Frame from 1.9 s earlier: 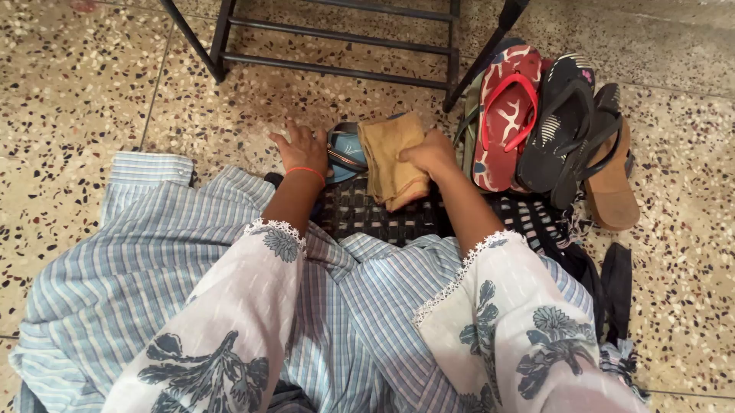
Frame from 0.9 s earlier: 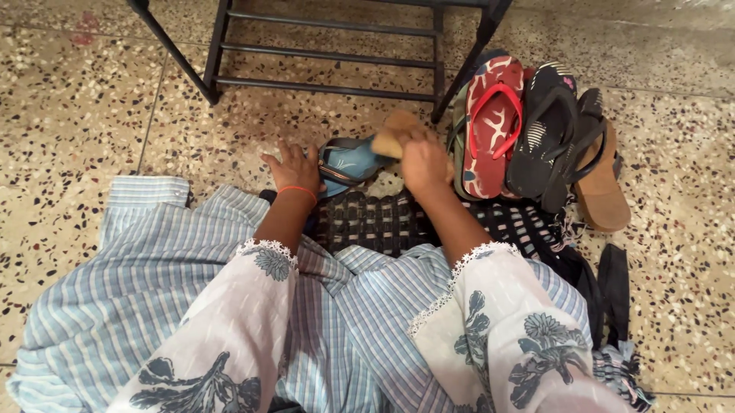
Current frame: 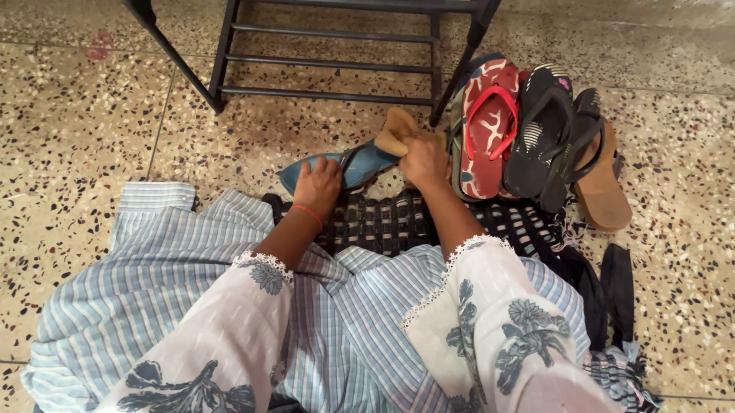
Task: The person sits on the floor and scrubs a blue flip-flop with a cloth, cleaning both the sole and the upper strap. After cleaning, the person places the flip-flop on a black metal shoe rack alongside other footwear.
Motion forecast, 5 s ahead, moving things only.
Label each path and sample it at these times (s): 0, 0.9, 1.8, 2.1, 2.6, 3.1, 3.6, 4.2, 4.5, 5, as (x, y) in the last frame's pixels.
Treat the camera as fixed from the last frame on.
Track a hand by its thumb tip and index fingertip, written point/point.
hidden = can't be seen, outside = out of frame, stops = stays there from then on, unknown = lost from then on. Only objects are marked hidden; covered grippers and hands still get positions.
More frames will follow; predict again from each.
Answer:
blue flip-flop with tan sole: (354, 168) (334, 164) (348, 167) (340, 165) (348, 166) (351, 165) (350, 165) (352, 160) (348, 159) (353, 157)
tan cleaning cloth: (399, 135) (357, 149) (401, 141) (378, 162) (391, 150) (401, 141) (384, 136) (403, 149) (365, 159) (400, 148)
left hand: (333, 182)/(334, 171) (331, 187)/(331, 186) (332, 180)/(333, 175) (331, 183)/(332, 178) (332, 181)/(335, 174) (335, 186)/(333, 173) (336, 170)/(330, 171) (340, 166)/(336, 167) (338, 166)/(337, 163) (342, 172)/(317, 159)
right hand: (410, 158)/(402, 137) (364, 164)/(363, 142) (400, 165)/(401, 154) (370, 185)/(355, 169) (395, 171)/(401, 159) (409, 162)/(405, 145) (389, 160)/(387, 135) (409, 170)/(400, 153) (384, 179)/(369, 156) (409, 169)/(402, 151)

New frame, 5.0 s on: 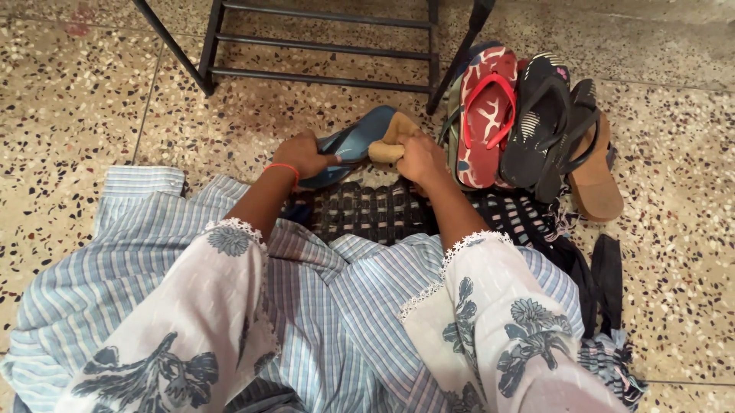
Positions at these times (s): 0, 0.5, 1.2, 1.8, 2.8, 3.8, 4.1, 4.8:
blue flip-flop with tan sole: (347, 147) (340, 151) (349, 145) (354, 124) (354, 131) (341, 136) (333, 139) (338, 131)
tan cleaning cloth: (394, 139) (396, 142) (389, 139) (313, 139) (319, 120) (379, 112) (341, 113) (380, 112)
left hand: (335, 162)/(309, 149) (310, 190)/(301, 142) (320, 189)/(309, 156) (305, 161)/(312, 155) (311, 173)/(310, 148) (314, 170)/(312, 149) (312, 167)/(312, 147) (314, 152)/(310, 135)
right hand: (404, 160)/(396, 141) (408, 157)/(401, 133) (398, 162)/(393, 148) (319, 161)/(290, 149) (345, 144)/(312, 126) (393, 145)/(378, 106) (358, 146)/(335, 114) (383, 141)/(374, 104)

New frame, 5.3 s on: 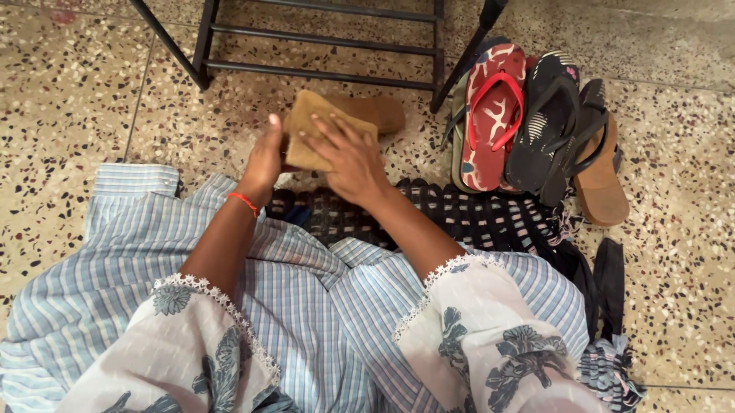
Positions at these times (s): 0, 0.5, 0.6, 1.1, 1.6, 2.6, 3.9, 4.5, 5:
blue flip-flop with tan sole: (354, 115) (337, 122) (349, 114) (330, 123) (333, 126) (320, 142) (318, 153) (312, 158) (320, 150)
tan cleaning cloth: (319, 130) (337, 118) (315, 130) (365, 116) (366, 118) (347, 136) (342, 127) (330, 133) (320, 140)
left hand: (269, 121)/(294, 131) (284, 125)/(298, 129) (281, 120)/(294, 122) (284, 124)/(298, 131) (290, 132)/(300, 140) (300, 147)/(296, 137) (302, 171)/(304, 149) (293, 171)/(298, 144) (288, 170)/(297, 140)
right hand: (332, 162)/(301, 132) (348, 145)/(326, 121) (333, 162)/(303, 138) (375, 144)/(355, 116) (380, 144)/(353, 115) (370, 168)/(345, 133) (365, 152)/(333, 127) (343, 155)/(306, 142) (328, 160)/(301, 151)

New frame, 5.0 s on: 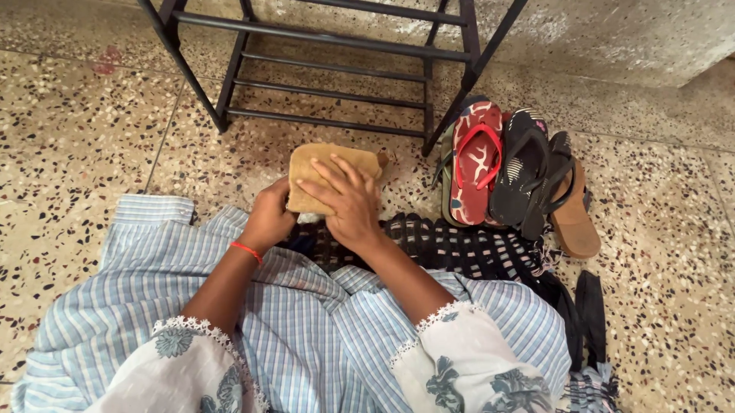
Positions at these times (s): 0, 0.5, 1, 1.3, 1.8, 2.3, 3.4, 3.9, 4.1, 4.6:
tan cleaning cloth: (327, 176) (343, 162) (371, 159) (323, 169) (347, 159) (362, 160) (348, 159) (329, 171) (368, 157) (334, 168)
left hand: (298, 201)/(307, 175) (304, 201)/(304, 180) (305, 201)/(303, 179) (297, 200)/(303, 179) (306, 202)/(305, 180) (305, 205)/(303, 185) (305, 202)/(304, 184) (305, 208)/(303, 185) stops
right hand: (333, 193)/(309, 185) (355, 174)/(337, 165) (386, 179)/(370, 156) (341, 200)/(312, 184) (367, 182)/(346, 167) (381, 181)/(363, 159) (370, 174)/(346, 154) (346, 189)/(315, 180) (390, 172)/(374, 152) (359, 186)/(332, 174)

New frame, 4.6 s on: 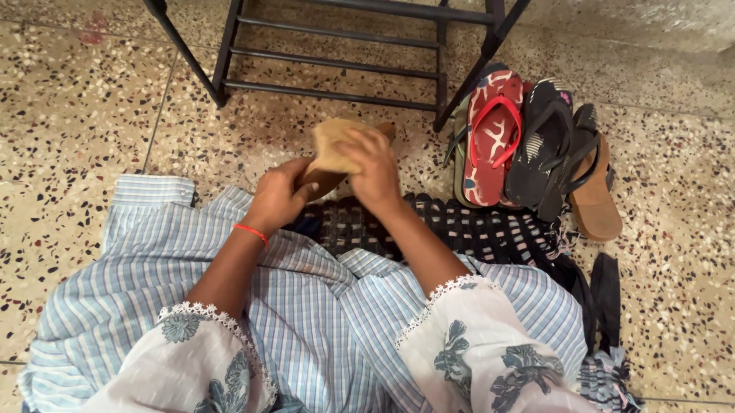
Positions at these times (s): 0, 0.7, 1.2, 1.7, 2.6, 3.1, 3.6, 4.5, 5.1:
blue flip-flop with tan sole: (328, 174) (330, 179) (358, 166) (355, 134) (315, 154) (311, 144) (301, 145) (304, 141) (314, 143)
tan cleaning cloth: (341, 145) (346, 147) (418, 159) (418, 126) (332, 131) (335, 107) (350, 159) (353, 157) (359, 166)
left hand: (314, 187)/(312, 162) (315, 191)/(310, 175) (313, 184)/(314, 164) (298, 165)/(291, 150) (319, 164)/(309, 145) (295, 142)/(300, 128) (279, 138)/(285, 127) (268, 135)/(288, 139) (292, 141)/(300, 144)
right hand: (367, 163)/(339, 150) (366, 163)/(332, 145) (431, 152)/(428, 133) (420, 121)/(435, 94) (351, 163)/(343, 134) (349, 136)/(334, 114) (373, 175)/(346, 153) (361, 174)/(344, 161) (370, 181)/(355, 171)

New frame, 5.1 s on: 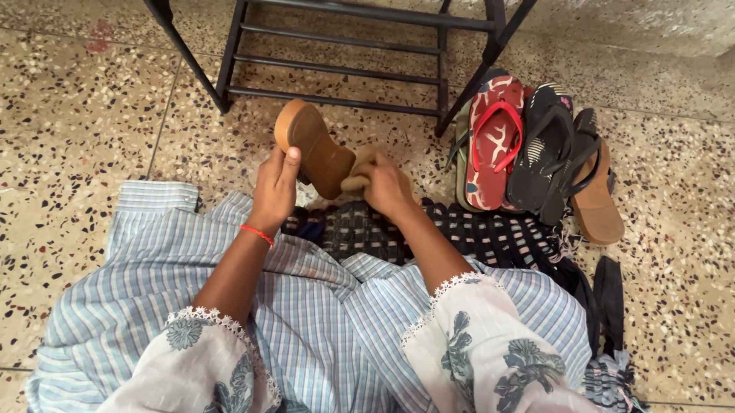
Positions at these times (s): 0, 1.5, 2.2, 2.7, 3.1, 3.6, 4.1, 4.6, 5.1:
blue flip-flop with tan sole: (315, 148) (312, 145) (308, 142) (309, 146) (309, 148) (305, 171) (321, 187) (301, 186) (315, 189)
tan cleaning cloth: (359, 170) (360, 177) (369, 180) (361, 173) (371, 165) (309, 132) (367, 181) (317, 158) (363, 172)
left hand: (294, 146)/(301, 149) (292, 146)/(301, 145) (282, 142)/(290, 138) (287, 145)/(295, 142) (282, 145)/(290, 143) (319, 186)/(305, 150) (300, 198)/(305, 163) (303, 194)/(300, 163) (303, 199)/(303, 173)
right hand: (370, 185)/(355, 175) (378, 175)/(361, 152) (368, 198)/(352, 183) (372, 185)/(353, 170) (382, 161)/(376, 139) (331, 168)/(309, 138) (368, 191)/(368, 163) (352, 189)/(328, 158) (378, 187)/(366, 163)

